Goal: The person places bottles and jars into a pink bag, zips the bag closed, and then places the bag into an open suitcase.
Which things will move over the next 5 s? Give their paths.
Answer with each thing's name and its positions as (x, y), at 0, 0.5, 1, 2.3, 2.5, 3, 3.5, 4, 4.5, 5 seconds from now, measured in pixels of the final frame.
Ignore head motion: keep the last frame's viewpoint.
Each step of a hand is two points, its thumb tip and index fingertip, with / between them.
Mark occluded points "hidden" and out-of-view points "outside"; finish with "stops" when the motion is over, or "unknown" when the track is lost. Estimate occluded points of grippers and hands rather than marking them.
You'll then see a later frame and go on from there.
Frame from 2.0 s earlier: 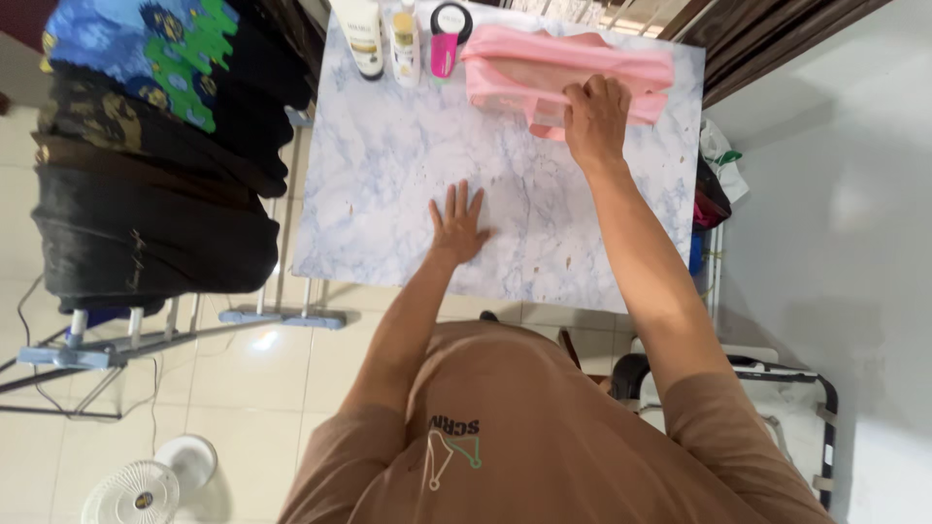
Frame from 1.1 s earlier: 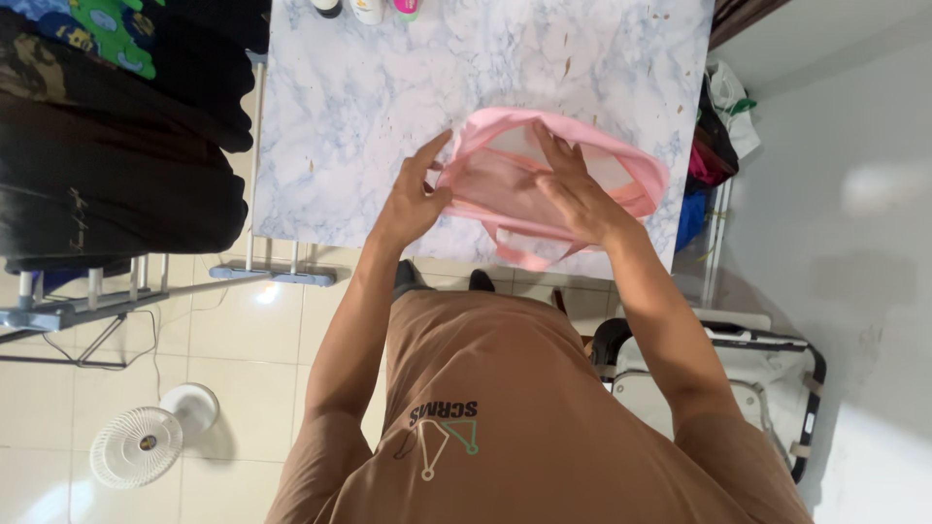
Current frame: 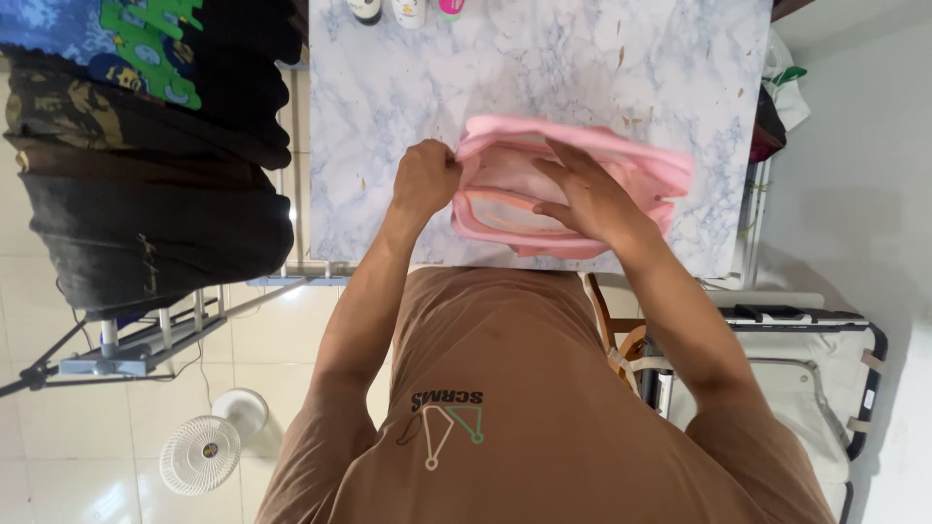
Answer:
pink toiletry bag: (565, 186) (571, 187) (577, 197) (548, 171) (550, 165) (533, 166) (557, 147) (553, 148) (559, 133) (560, 133)
left hand: (454, 160)/(450, 164) (459, 161)/(466, 139) (468, 172)/(471, 140) (458, 213)/(470, 122) (460, 213)/(474, 125) (450, 198)/(465, 131) (469, 186)/(478, 110) (469, 209)/(472, 95) (467, 171)/(476, 83) (446, 124)/(448, 95)
right hand: (538, 211)/(534, 157) (573, 229)/(541, 182) (543, 214)/(496, 198) (575, 213)/(550, 169) (520, 219)/(482, 183) (523, 217)/(494, 191) (615, 182)/(619, 150) (597, 231)/(610, 126) (609, 207)/(627, 104) (598, 215)/(616, 93)

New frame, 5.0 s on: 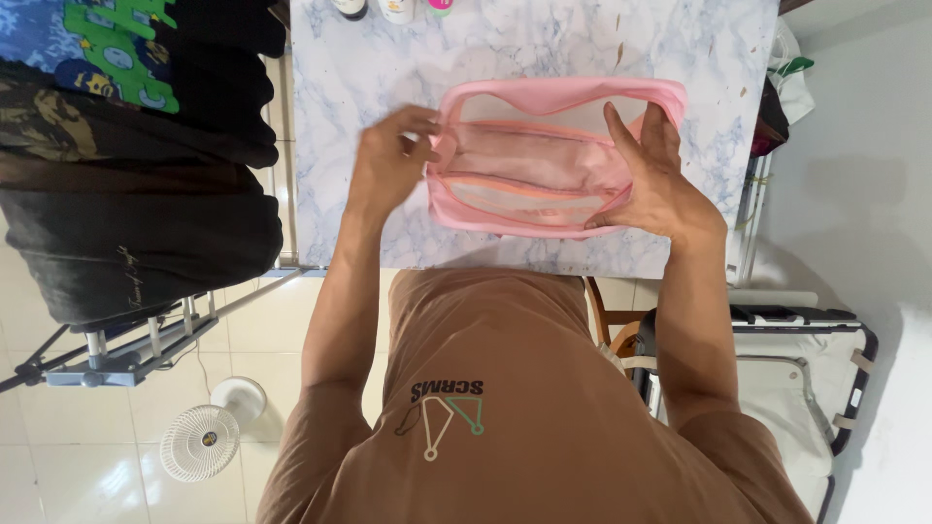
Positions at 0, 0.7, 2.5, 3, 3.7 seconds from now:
pink toiletry bag: (550, 157) (546, 157) (519, 147) (519, 147) (527, 168)
cream conditioner tube: (349, 6) hidden (323, 7) (540, 147) (459, 155)
left hand: (433, 140)/(435, 108) (424, 172)/(425, 154) outside (507, 148)/(495, 123) (440, 190)/(430, 135)
right hand: (590, 233)/(611, 108) (665, 146)/(672, 108) (699, 169)/(698, 161) (533, 153)/(538, 112) (459, 160)/(450, 139)

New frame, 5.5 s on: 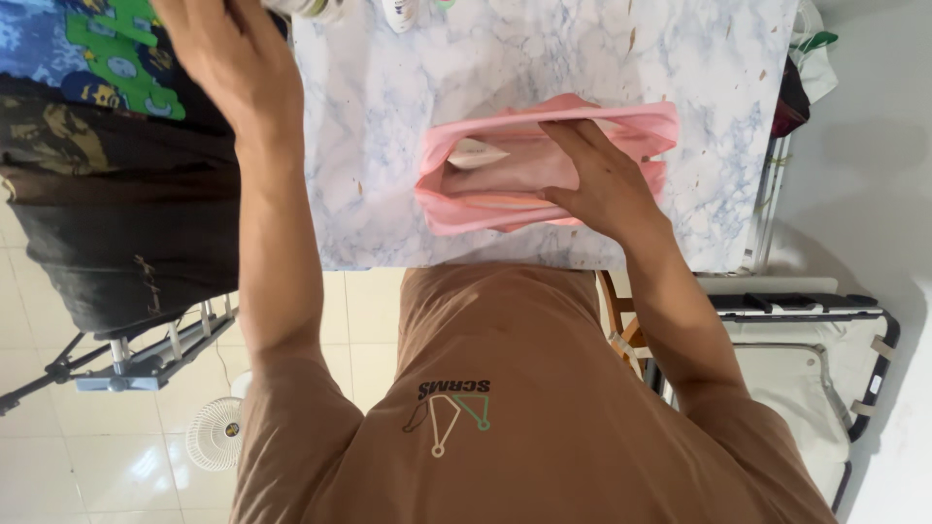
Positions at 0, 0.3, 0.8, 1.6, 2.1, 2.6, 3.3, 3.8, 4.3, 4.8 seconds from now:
pink toiletry bag: (545, 164) (540, 181) (555, 193) (568, 212) (565, 212) (568, 179) (558, 184) (565, 205) (575, 185) (573, 161)
white bottle with black cap: (309, 7) (373, 139) (606, 177) (581, 189) (567, 181) (568, 157) (523, 156) (517, 161) (526, 145) (518, 151)
left hand: outside (381, 144)/(351, 111) (481, 181)/(472, 179) (478, 178)/(466, 165) (489, 189)/(486, 173) (470, 168)/(473, 124) (444, 165)/(470, 130) (452, 158)/(446, 127) (456, 132)/(448, 109) (478, 172)/(468, 94)
right hand: (547, 193)/(544, 123) (535, 189)/(536, 139) (558, 200)/(599, 148) (543, 213)/(577, 155) (537, 203)/(561, 152) (543, 180)/(563, 131) (509, 175)/(522, 134) (502, 177)/(515, 139) (517, 151)/(532, 118) (528, 148)/(541, 131)

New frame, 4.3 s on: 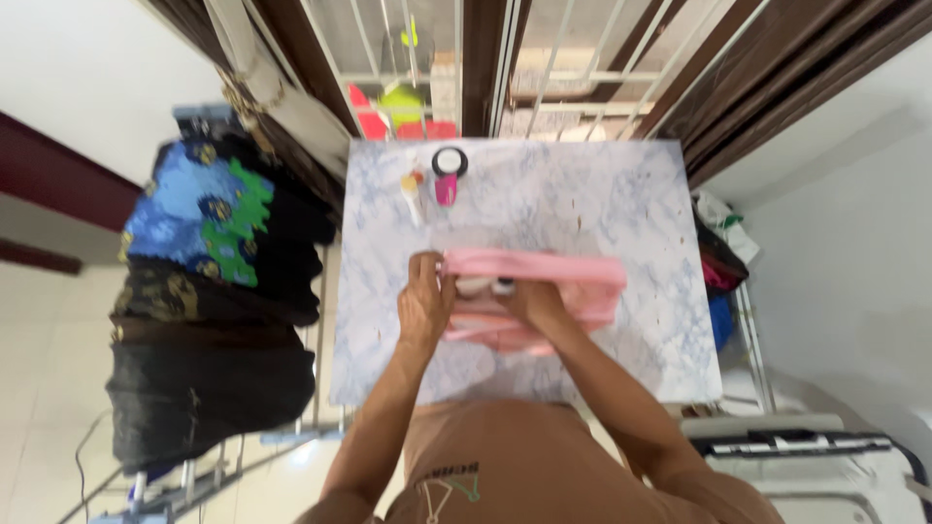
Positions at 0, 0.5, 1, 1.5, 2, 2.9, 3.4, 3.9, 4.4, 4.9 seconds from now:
pink toiletry bag: (530, 297) (529, 284) (521, 279) (518, 279) (518, 277) (513, 272) (512, 273) (512, 270) (512, 270) (525, 287)
white bottle with black cap: (502, 285) (497, 290) (492, 288) (487, 283) (493, 280) (480, 269) (485, 267) stops
white bottle with yellow cap: (412, 199) (412, 199) (412, 199) (412, 199) (412, 199) (412, 199) (412, 199) (458, 221) (524, 251) (548, 283)
left hand: (449, 271)/(443, 257) (465, 297)/(455, 246) (451, 291)/(449, 246) (442, 279)/(447, 262) (455, 277)/(458, 251) (445, 279)/(437, 279) (408, 219)/(394, 216) unknown
right hand: (496, 289)/(505, 268) (505, 287)/(513, 276) (511, 303)/(518, 279) (500, 295)/(492, 275) (497, 285)/(501, 271) (482, 281)/(483, 269) (476, 276)/(481, 272) (528, 267)/(528, 259) (519, 273)/(530, 235) (546, 298)/(552, 276)

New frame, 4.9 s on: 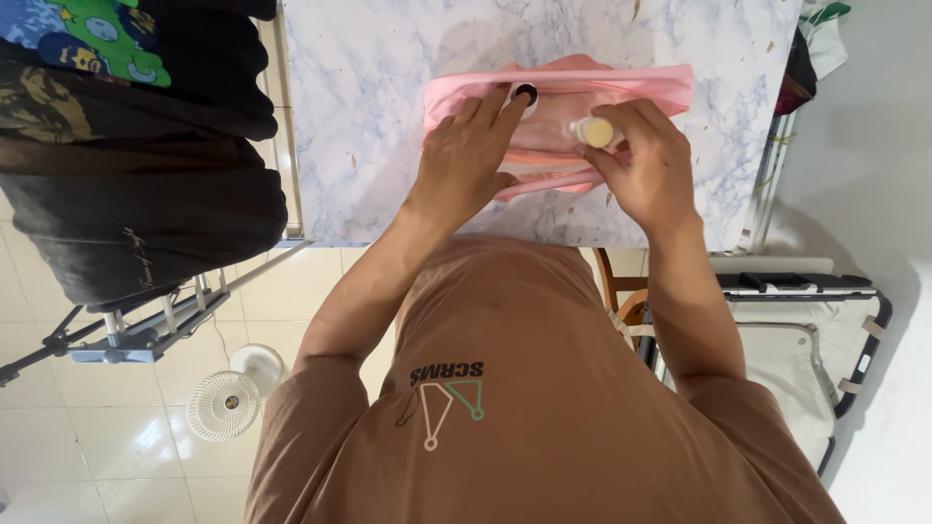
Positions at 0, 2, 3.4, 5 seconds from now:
white bottle with yellow cap: (596, 132) (562, 98) stops
right hand: (582, 147)/(598, 114) (619, 141)/(636, 111) (496, 136)/(492, 132) (556, 158)/(553, 139)

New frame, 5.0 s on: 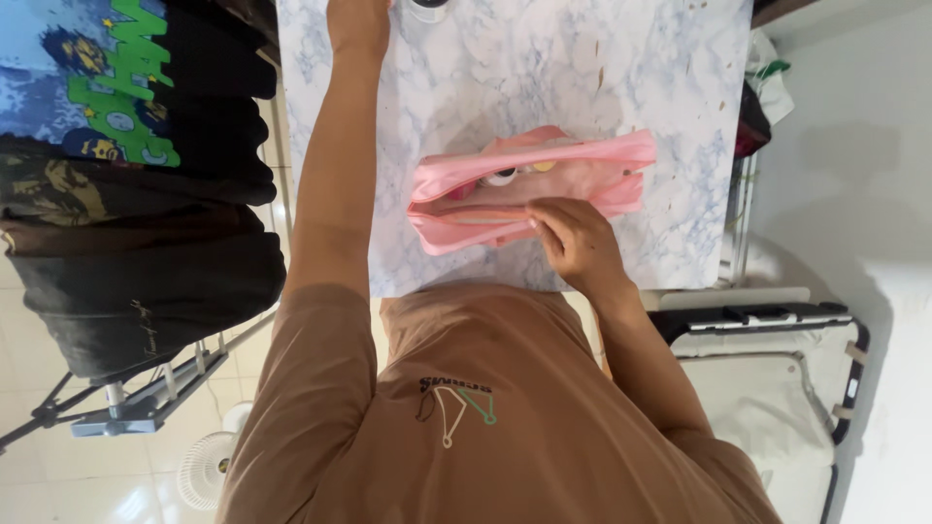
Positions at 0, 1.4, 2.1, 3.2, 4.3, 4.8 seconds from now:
pink toiletry bag: (530, 188) (544, 192) (531, 208) (530, 208) (527, 191) (526, 184)
white bottle with yellow cap: (542, 166) (542, 166) hidden hidden (528, 184) (523, 167)
slim bottle with white cap: hidden (568, 204) (498, 204) hidden (485, 201) (485, 201)
right hand: (538, 220)/(534, 204) (559, 204)/(565, 177) (509, 200)/(515, 194) (492, 207)/(492, 196) (545, 192)/(536, 168) (525, 183)/(516, 148)

